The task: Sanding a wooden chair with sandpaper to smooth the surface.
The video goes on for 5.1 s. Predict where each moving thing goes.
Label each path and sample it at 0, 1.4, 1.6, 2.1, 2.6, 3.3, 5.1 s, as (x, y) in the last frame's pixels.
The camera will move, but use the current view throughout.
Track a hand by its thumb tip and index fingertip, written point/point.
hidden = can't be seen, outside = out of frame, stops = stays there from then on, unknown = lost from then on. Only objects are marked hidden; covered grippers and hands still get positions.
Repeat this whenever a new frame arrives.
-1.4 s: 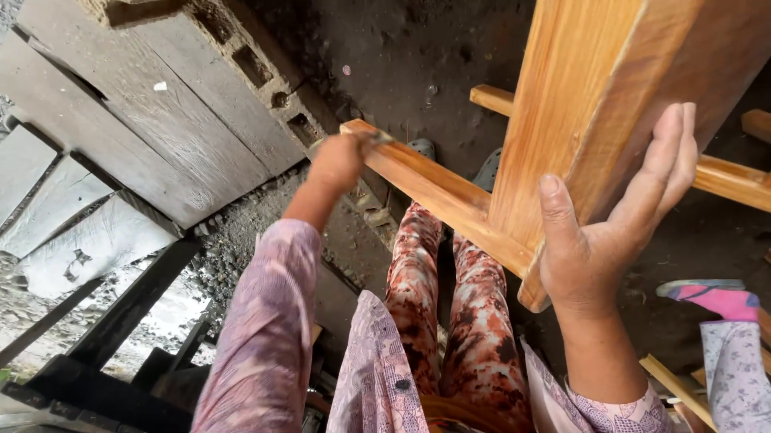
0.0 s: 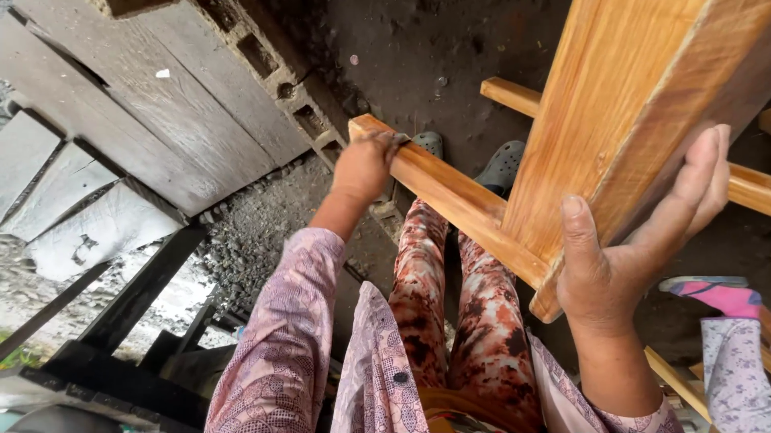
wooden chair: (614, 120) (597, 131) (599, 132) (595, 134) (595, 144) (560, 186) hidden
grey sandpaper piece: (393, 141) (470, 181) (472, 176) (494, 207) (456, 166) (397, 155) (450, 189)
left hand: (400, 145)/(398, 136) (473, 187)/(474, 198) (471, 181)/(484, 181) (492, 224)/(502, 219) (461, 174)/(469, 176) (409, 184)/(403, 159) (459, 211)/(454, 192)
right hand: (577, 204)/(711, 143) (575, 201)/(700, 138) (578, 201)/(706, 139) (582, 208)/(686, 149) (586, 206)/(672, 146) (584, 202)/(615, 158) unknown

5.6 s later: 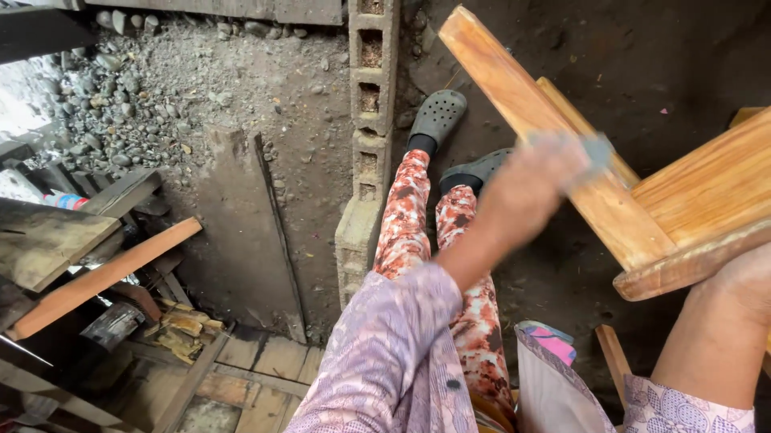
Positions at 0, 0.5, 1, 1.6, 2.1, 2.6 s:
wooden chair: hidden (723, 191) outside outside outside outside
grey sandpaper piece: (585, 154) (617, 223) (662, 182) outside outside outside
left hand: (548, 178)/(580, 159) (579, 243)/(623, 225) (610, 208)/(671, 180) (750, 151)/outside outside (743, 145)/outside

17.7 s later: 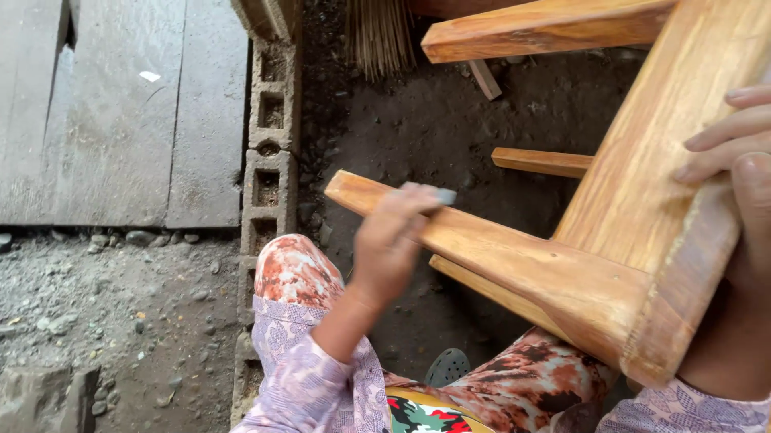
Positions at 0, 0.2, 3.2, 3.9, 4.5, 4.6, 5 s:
wooden chair: hidden (657, 188) (712, 148) (722, 193) (729, 168) (738, 155) (749, 114)
grey sandpaper piece: (436, 197) (388, 185) (635, 186) (672, 152) (683, 108) (715, 59) (628, 179)
left hand: (426, 219)/(441, 203) (382, 200)/(389, 181) (606, 212)/(648, 190) (643, 172)/(673, 150) (664, 134)/(705, 106) (696, 86)/(738, 56) (608, 210)/(656, 176)

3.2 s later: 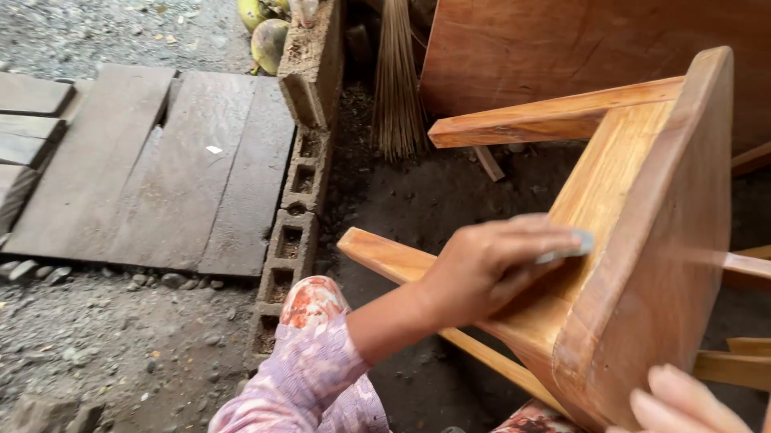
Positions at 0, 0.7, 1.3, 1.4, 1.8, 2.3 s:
wooden chair: (626, 216) (630, 248) (617, 225) (624, 217) (624, 188) (620, 205)
grey sandpaper piece: (573, 244) (615, 224) (627, 191) (650, 156) (581, 244) (666, 139)
left hand: (554, 266)/(583, 248) (594, 239)/(617, 222) (615, 211)/(644, 190) (639, 175)/(667, 154) (568, 270)/(601, 241) (660, 160)/(682, 138)
right hand: outside/(600, 397) (548, 351)/(554, 358) (527, 366)/(560, 381) (521, 360)/(568, 379) (542, 342)/(565, 360) (555, 361)/(574, 369)

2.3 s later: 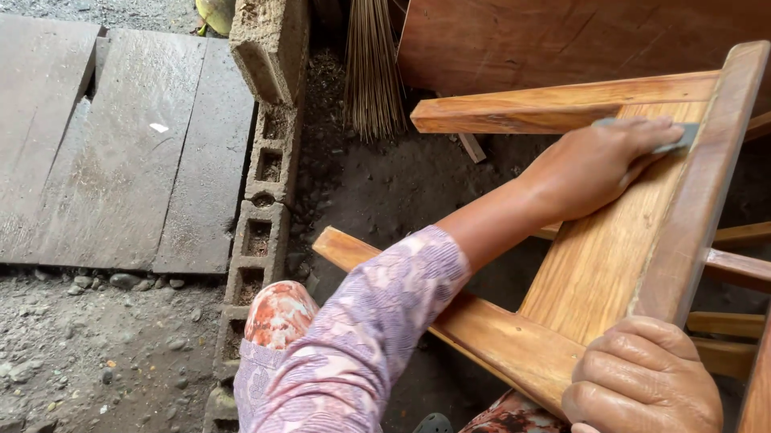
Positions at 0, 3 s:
wooden chair: (638, 229) (618, 275)
grey sandpaper piece: (669, 136) (464, 303)
left hand: (662, 159)/(685, 135) (449, 329)/(469, 315)
right hand: (565, 411)/(578, 407) (648, 431)/outside

